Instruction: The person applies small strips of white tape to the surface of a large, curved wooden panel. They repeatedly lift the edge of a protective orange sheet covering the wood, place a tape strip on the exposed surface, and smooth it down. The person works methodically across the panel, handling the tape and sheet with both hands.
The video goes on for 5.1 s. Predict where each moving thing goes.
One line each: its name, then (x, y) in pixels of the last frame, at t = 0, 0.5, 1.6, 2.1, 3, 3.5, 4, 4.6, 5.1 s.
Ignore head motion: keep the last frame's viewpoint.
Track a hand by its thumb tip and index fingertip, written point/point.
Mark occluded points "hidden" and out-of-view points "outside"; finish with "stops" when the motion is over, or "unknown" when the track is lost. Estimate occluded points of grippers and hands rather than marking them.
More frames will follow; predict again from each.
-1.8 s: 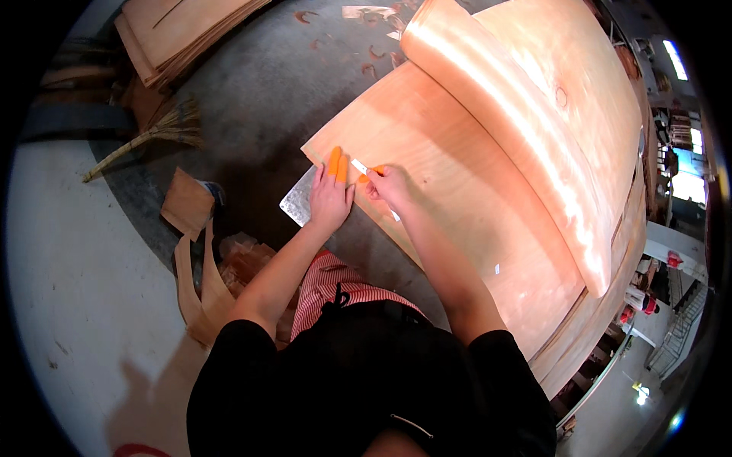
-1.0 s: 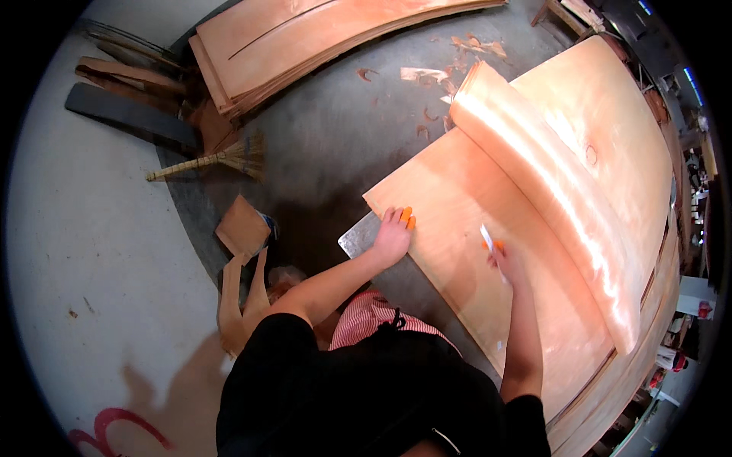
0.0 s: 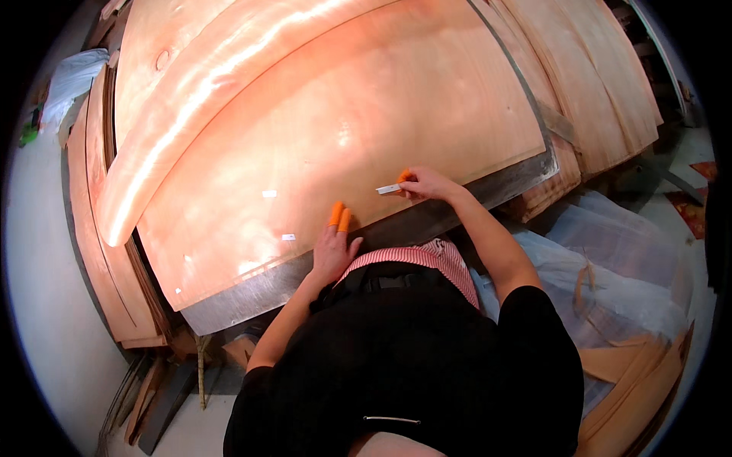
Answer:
short white tape strip: (390, 189) (390, 189) (476, 153) (476, 153) (489, 159) (518, 144) (473, 150) (377, 172) (403, 206)
thin wood veneer sheet: (217, 80) (217, 80) (217, 80) (217, 80) (217, 80) (217, 80) (217, 80) (217, 80) (242, 73)
left hand: (358, 240)/(344, 213) (393, 226)/(387, 202) (465, 194)/(477, 166) (469, 198)/(474, 169) (477, 190)/(480, 164) (432, 184)/(440, 162) (368, 229)/(371, 210) (191, 186)/(172, 171) (189, 167)/(165, 158)
right hand: (402, 186)/(402, 188) (396, 190)/(399, 191) (481, 155)/(483, 157) (480, 155)/(480, 153) (496, 166)/(498, 168) (521, 154)/(512, 149) (476, 158)/(467, 154) (386, 176)/(379, 176) (409, 211)/(402, 200)

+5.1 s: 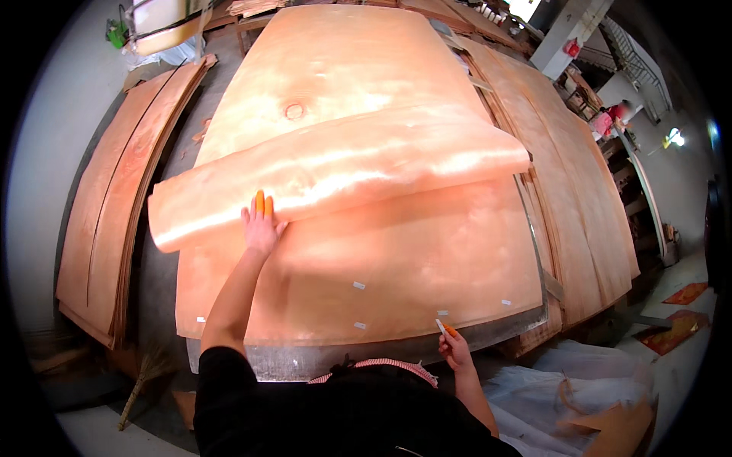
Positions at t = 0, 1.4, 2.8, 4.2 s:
short white tape strip: (441, 328) (424, 335) (408, 354) (413, 317)
thin wood veneer sheet: (337, 171) (368, 203) (351, 261) (351, 261)
left hand: (284, 222)/(267, 198) (245, 229)/(233, 190) (356, 365)/(359, 348) (406, 350)/(412, 325)
right hand: (446, 332)/(442, 323) (430, 339)/(424, 336) (418, 355)/(414, 354) (417, 316)/(421, 315)

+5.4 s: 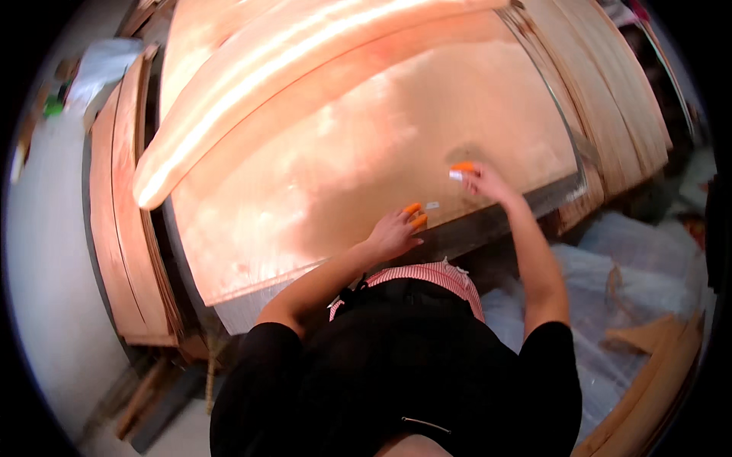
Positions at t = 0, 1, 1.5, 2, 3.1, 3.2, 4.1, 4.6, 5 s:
short white tape strip: (457, 175) (340, 237) (339, 238) (338, 239) (330, 244) stops
left hand: (416, 242)/(420, 217) (359, 263)/(332, 238) (367, 273)/(345, 245) (368, 271)/(344, 244) (346, 298)/(344, 288) (345, 298)/(343, 288) (267, 278)/(267, 268) (246, 270)/(245, 262) (171, 178)/(149, 150)
right hand: (463, 174)/(455, 172) (345, 235)/(352, 235) (346, 236)/(352, 236) (347, 235)/(353, 233) (362, 258)/(342, 246) (364, 257)/(344, 246) (112, 38)/(114, 33) (142, 90)/(149, 91) (267, 229)/(272, 229)

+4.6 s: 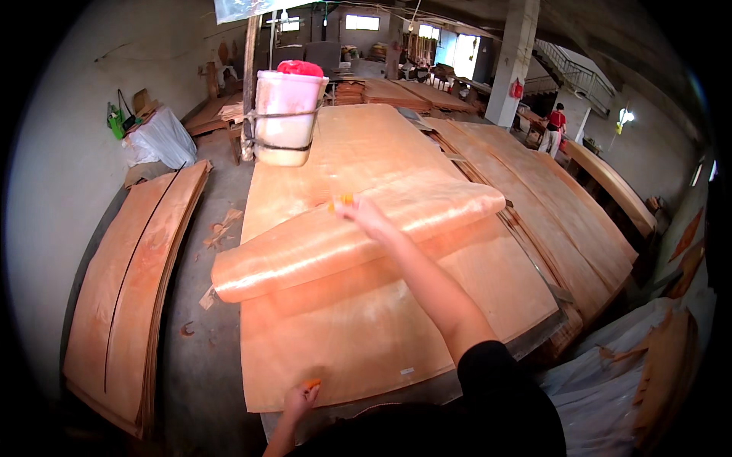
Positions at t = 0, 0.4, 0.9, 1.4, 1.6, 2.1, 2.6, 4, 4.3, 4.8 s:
long white tape strip: hidden (340, 262) (368, 258) (373, 281) (398, 320) (443, 362) (341, 390) (381, 342) (418, 332) (546, 370)
left hand: (317, 387)/(316, 382) (355, 274)/(340, 247) (374, 259)/(379, 245) (359, 257)/(372, 252) (324, 246)/(335, 240) (286, 391)/(266, 380) (325, 416)/(302, 401) (338, 365)/(319, 347) (330, 363)/(313, 346) (346, 349)/(335, 334)
right hand: (333, 206)/(331, 210) (350, 356)/(351, 358) (425, 301)/(424, 289) (378, 283)/(373, 295) (417, 278)/(408, 287) (430, 346)/(416, 346) (340, 389)/(341, 394) (357, 328)/(359, 329) (422, 326)/(417, 326) (553, 356)/(547, 354)

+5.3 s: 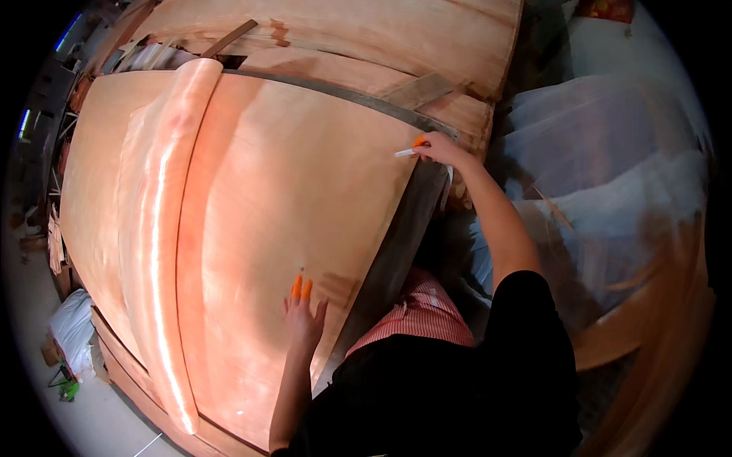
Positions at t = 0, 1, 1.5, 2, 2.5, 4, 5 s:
long white tape strip: (412, 152) (391, 126) (394, 143) (356, 134) (357, 132) (429, 213) (410, 314)
thin wood veneer sheet: (160, 228) (160, 228) (160, 228) (160, 228) (160, 228) (190, 239) (213, 233)
left hand: (324, 302)/(308, 283) (415, 184)/(401, 164) (379, 157)/(353, 134) (362, 157)/(334, 140) (368, 156)/(342, 137) (197, 317)/(189, 320) (172, 360)/(167, 363)
right hand: (417, 151)/(418, 153) (395, 123)/(398, 125) (365, 135)/(370, 138) (357, 133)/(361, 135) (359, 131)/(363, 134) (439, 154)/(424, 154) (406, 276)/(394, 271)

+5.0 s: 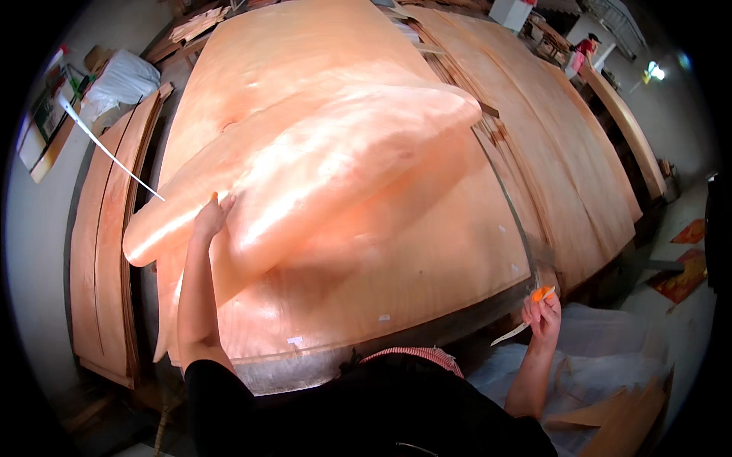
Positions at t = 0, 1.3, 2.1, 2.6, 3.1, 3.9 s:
long white tape strip: (520, 327) (479, 288) (481, 290) (466, 286) (403, 311) (408, 310)
thin wood veneer sheet: (320, 183) (351, 253) stops
left hand: (233, 198)/(215, 194) (457, 313)/(456, 289) (468, 321)/(475, 296) (451, 318)/(454, 294) (405, 336)/(400, 311) (408, 343)/(404, 316)
right hand: (544, 300)/(537, 296) (488, 289)/(485, 291) (488, 283)/(488, 284) (474, 284)/(469, 287) (405, 310)/(407, 312) (411, 311)/(415, 311)

